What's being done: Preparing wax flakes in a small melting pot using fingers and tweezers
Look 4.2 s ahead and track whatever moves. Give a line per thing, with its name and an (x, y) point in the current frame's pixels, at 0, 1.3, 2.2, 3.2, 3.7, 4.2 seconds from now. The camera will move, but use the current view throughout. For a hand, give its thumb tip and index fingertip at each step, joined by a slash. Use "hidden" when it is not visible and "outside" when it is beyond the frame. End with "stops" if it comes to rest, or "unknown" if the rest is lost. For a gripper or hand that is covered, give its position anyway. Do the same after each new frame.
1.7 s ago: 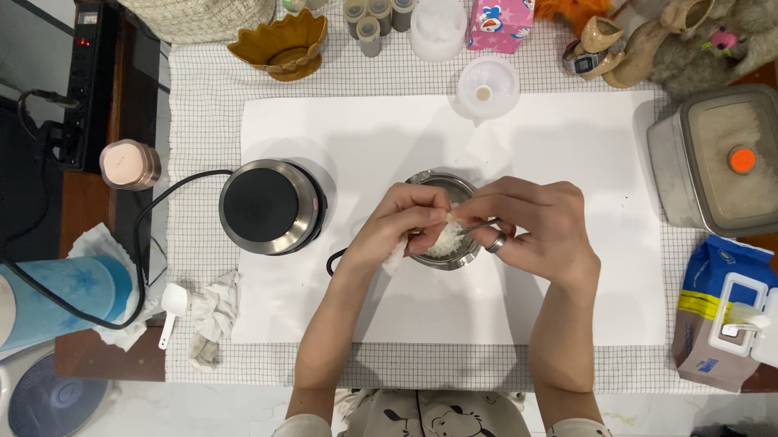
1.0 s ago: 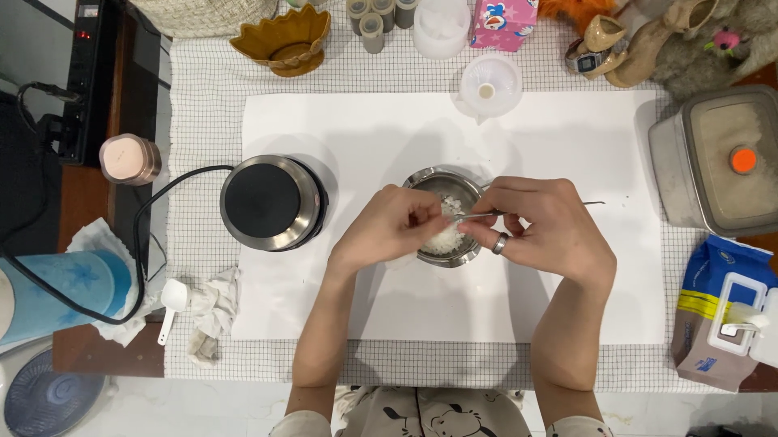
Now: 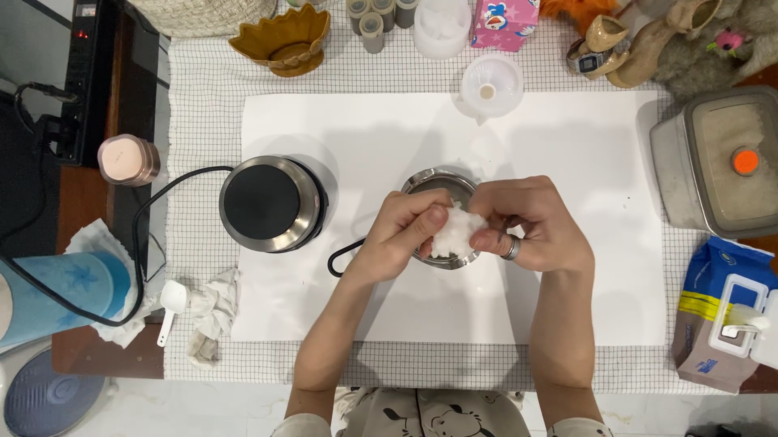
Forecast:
thin metal stirring tool: hidden (499, 200) (486, 215) (508, 214) (538, 233) (563, 235)
small crumpled white tissue: (455, 231) (445, 215) (440, 217) (433, 212) (418, 209) (422, 208)
left hand: (442, 208)/(453, 233) (475, 224)/(476, 187) (457, 202)/(461, 214) (469, 204)/(480, 203) (438, 200)/(453, 203) (439, 202)/(453, 200)
right hand: (464, 236)/(479, 236) (473, 199)/(471, 204) (477, 207)/(474, 220) (472, 215)/(475, 207) (495, 213)/(483, 211) (494, 215)/(480, 212)

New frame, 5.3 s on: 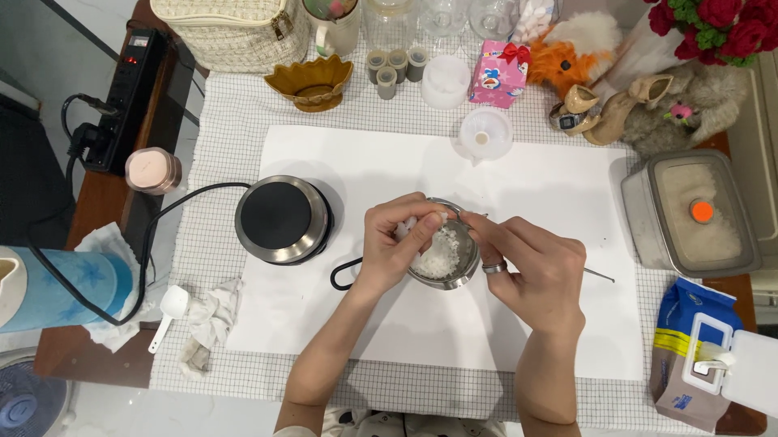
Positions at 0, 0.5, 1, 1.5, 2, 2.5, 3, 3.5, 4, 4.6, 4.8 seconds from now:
thin metal stirring tool: (529, 248) (529, 254) (514, 248) (499, 246) (498, 246) (516, 250) (533, 265) (515, 255) (500, 250) (498, 235) (504, 245)
small crumpled white tissue: (416, 226) (415, 224) (421, 228) (420, 233) (426, 226) (431, 217) (427, 225) (433, 226) (423, 237) (422, 232) (430, 239)
left hand: (438, 215)/(449, 216) (444, 210)/(453, 207) (435, 215)/(446, 225) (434, 212)/(442, 217) (437, 215)/(447, 221) (431, 215)/(446, 223) (438, 220)/(451, 227) (438, 223)/(454, 229) (442, 228)/(455, 226) (444, 216)/(446, 218) (452, 245)/(444, 237)
right hand: (482, 228)/(469, 227) (490, 233)/(462, 226) (466, 221)/(466, 233) (461, 227)/(434, 206) (468, 220)/(440, 205) (495, 228)/(466, 203) (482, 244)/(461, 236) (481, 239)/(463, 216) (469, 234)/(444, 223) (466, 208)/(449, 196) (471, 220)/(452, 205)

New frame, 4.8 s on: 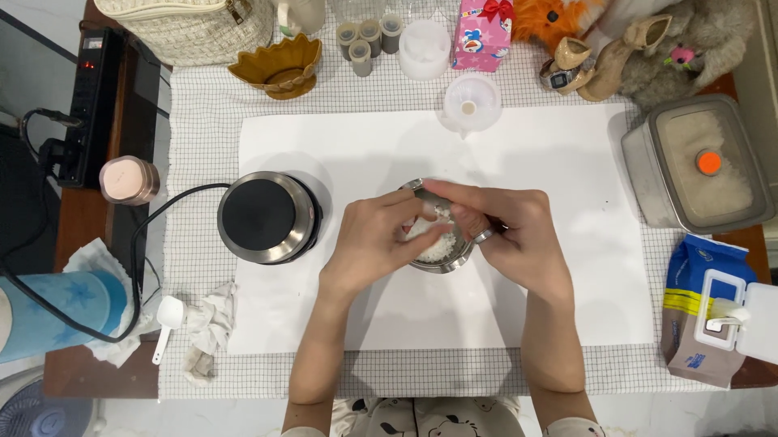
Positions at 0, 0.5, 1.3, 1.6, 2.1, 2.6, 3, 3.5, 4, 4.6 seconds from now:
thin metal stirring tool: (494, 226) (500, 211) (504, 236) (488, 235) (484, 244) (508, 239) (487, 238) (493, 242) (518, 233) (495, 240)
small crumpled white tissue: (416, 226) (416, 222) (434, 218) (429, 222) (428, 232) (414, 215) (423, 221) (428, 235) (416, 208) (425, 228)
left hand: (440, 230)/(431, 222) (417, 232)/(431, 206) (445, 239)/(431, 205) (440, 241)/(422, 215) (443, 237)/(434, 224) (424, 215)/(432, 200) (424, 222)/(442, 218) (435, 229)/(448, 231) (413, 207)/(433, 196) (429, 229)/(433, 224)
right hand: (456, 202)/(434, 188) (463, 203)/(451, 169) (470, 230)/(439, 200) (455, 235)/(431, 206) (456, 238)/(434, 221) (476, 222)/(443, 199) (459, 229)/(434, 204) (458, 230)/(436, 221) (485, 213)/(456, 194) (461, 229)/(434, 214)

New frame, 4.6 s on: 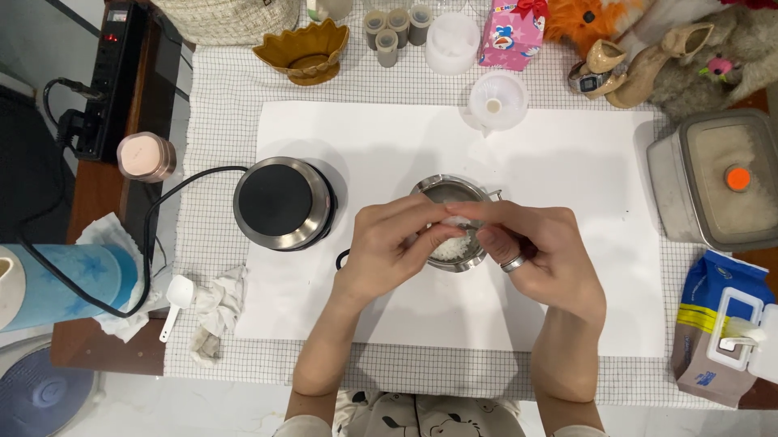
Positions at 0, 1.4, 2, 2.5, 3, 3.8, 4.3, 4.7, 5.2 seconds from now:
thin metal stirring tool: (520, 240) (545, 236) (538, 236) (543, 244) (545, 257) (540, 256) (547, 237) (540, 232) (533, 227)
small crumpled white tissue: (450, 223) (444, 216) (438, 212) (441, 214) (445, 209) hidden hidden (464, 202) (460, 208)
left hand: (454, 225)/(458, 221) (452, 211)/(462, 210) (448, 211)/(462, 204) (446, 216)/(454, 214) (449, 206)/(460, 208) (447, 232)/(466, 223) (461, 221)/(469, 214) (467, 212)/(456, 199) (448, 214)/(458, 222)
right hand: (486, 228)/(459, 210) (499, 220)/(495, 217) (491, 222)/(485, 219) (494, 223)/(483, 222) (511, 222)/(472, 216) (506, 238)/(467, 211) (526, 197)/(497, 189) (525, 208)/(489, 185) (539, 236)/(485, 197)

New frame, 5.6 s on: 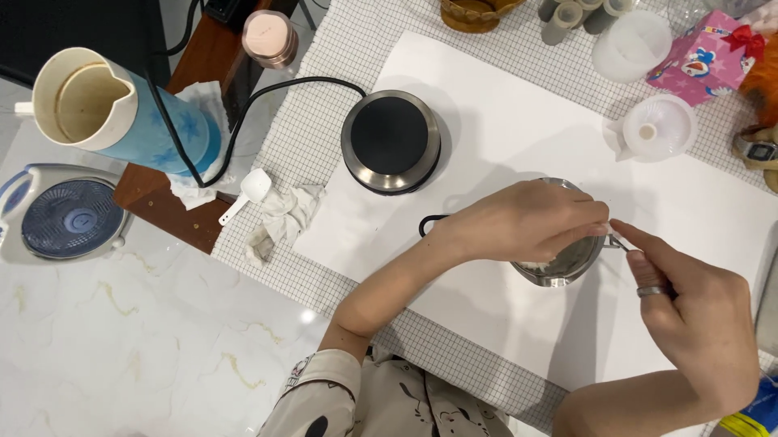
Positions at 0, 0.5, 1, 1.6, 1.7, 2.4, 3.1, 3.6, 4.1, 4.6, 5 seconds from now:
thin metal stirring tool: (666, 282) (684, 291) (685, 289) (676, 278) (667, 270) (672, 269) (692, 278) (670, 278) (673, 282) (684, 281) (700, 287)
small crumpled white tissue: (604, 227) (614, 226) (589, 219) (586, 210) (585, 211) hidden hidden (629, 227) (620, 220) (607, 211) (615, 219)
left hand: (598, 230)/(572, 232) (616, 229)/(612, 228) (617, 230)/(625, 225) (615, 215)/(623, 213) (607, 209)/(612, 210) (615, 208)/(624, 207) (617, 228)/(613, 238) (614, 220)/(602, 247) (608, 203)/(603, 237) (614, 210)/(621, 225) (612, 230)/(610, 233)
right hand: (648, 265)/(621, 223) (641, 261)/(625, 224) (656, 254)/(631, 224) (633, 234)/(628, 207) (626, 228)/(623, 200) (620, 224)/(624, 202) (644, 235)/(625, 214) (646, 240)/(618, 210) (629, 238)/(618, 199) (641, 234)/(624, 203) (657, 237)/(632, 210)

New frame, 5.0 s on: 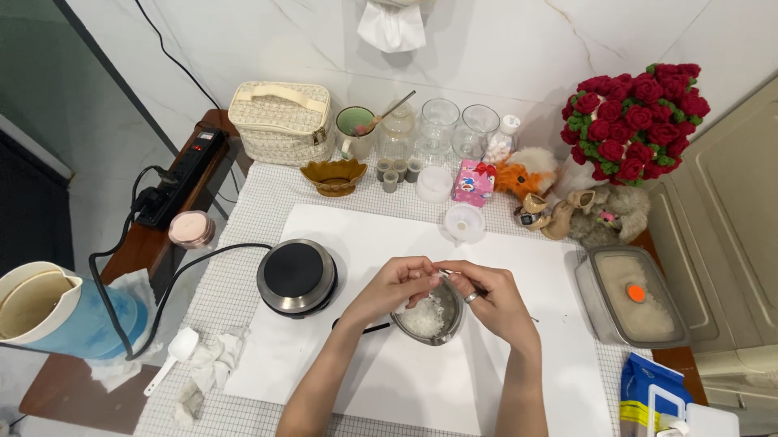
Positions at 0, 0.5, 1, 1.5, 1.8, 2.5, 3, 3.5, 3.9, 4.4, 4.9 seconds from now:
small crumpled white tissue: (435, 274) (422, 279) (417, 280) (414, 284) (414, 282) (408, 278) (413, 284) (399, 303) (415, 283) hidden hidden
left hand: (436, 281)/(437, 284) (442, 283)/(445, 287) (443, 284)/(446, 284) (439, 286)/(436, 296) (438, 277)/(439, 292) (437, 276)/(444, 279) (442, 278)/(441, 293) (435, 282)/(433, 298) (443, 274)/(443, 289) (438, 292)/(446, 297) (426, 303)/(424, 304)
right hand: (452, 274)/(434, 264) (446, 283)/(442, 274) (449, 284)/(446, 279) (435, 293)/(441, 293) (438, 289)/(439, 290) (436, 288)/(441, 281) (447, 282)/(446, 281) (443, 284)/(441, 283) (446, 278)/(445, 275) (444, 282)/(448, 283) (443, 289)/(439, 285)

